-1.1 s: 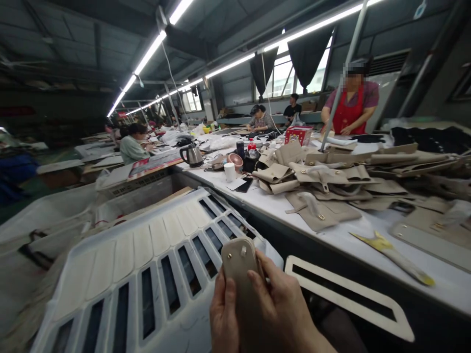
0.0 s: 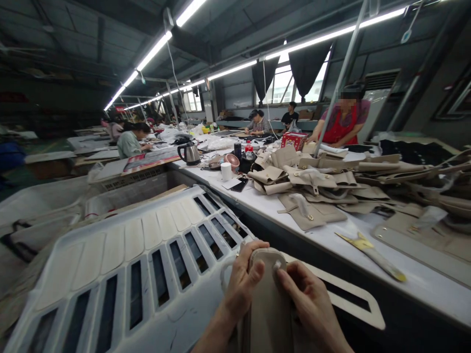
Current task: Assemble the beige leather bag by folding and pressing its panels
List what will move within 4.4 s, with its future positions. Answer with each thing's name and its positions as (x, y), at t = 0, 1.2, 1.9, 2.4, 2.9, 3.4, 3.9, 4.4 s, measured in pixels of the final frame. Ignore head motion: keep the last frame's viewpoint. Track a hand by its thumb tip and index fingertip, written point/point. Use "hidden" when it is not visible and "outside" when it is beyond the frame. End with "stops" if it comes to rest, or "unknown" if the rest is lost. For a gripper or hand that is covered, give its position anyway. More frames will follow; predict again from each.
beige leather bag with studded base panel: (266, 304) (266, 304) (268, 308) (266, 304) (271, 307) (274, 301) (276, 285) (279, 295)
left hand: (260, 259)/(266, 245) (265, 250)/(278, 256) (278, 263)/(284, 259) (280, 273)/(281, 256) (280, 261)/(286, 255) (283, 277)/(282, 250) (281, 259)/(283, 249) (275, 257)/(277, 251)
right hand: (280, 271)/(280, 276) (283, 270)/(272, 267) (284, 319)/(271, 324) (287, 305)/(272, 296) (283, 329)/(267, 323) (284, 263)/(278, 260) (285, 260)/(279, 258) (294, 264)/(296, 256)

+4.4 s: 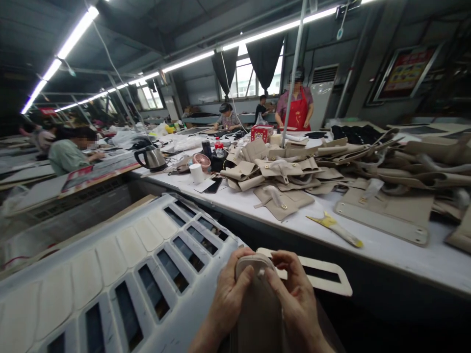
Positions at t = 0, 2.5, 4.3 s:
beige leather bag with studded base panel: (258, 309) (234, 303) (229, 322)
left hand: (251, 266)/(253, 256) (222, 300)/(226, 299) (222, 259)/(229, 256)
right hand: (270, 269)/(272, 258) (241, 283)/(246, 295) unknown

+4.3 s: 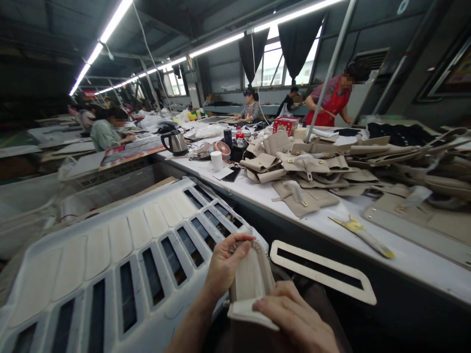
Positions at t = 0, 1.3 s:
beige leather bag with studded base panel: (252, 299) (257, 308)

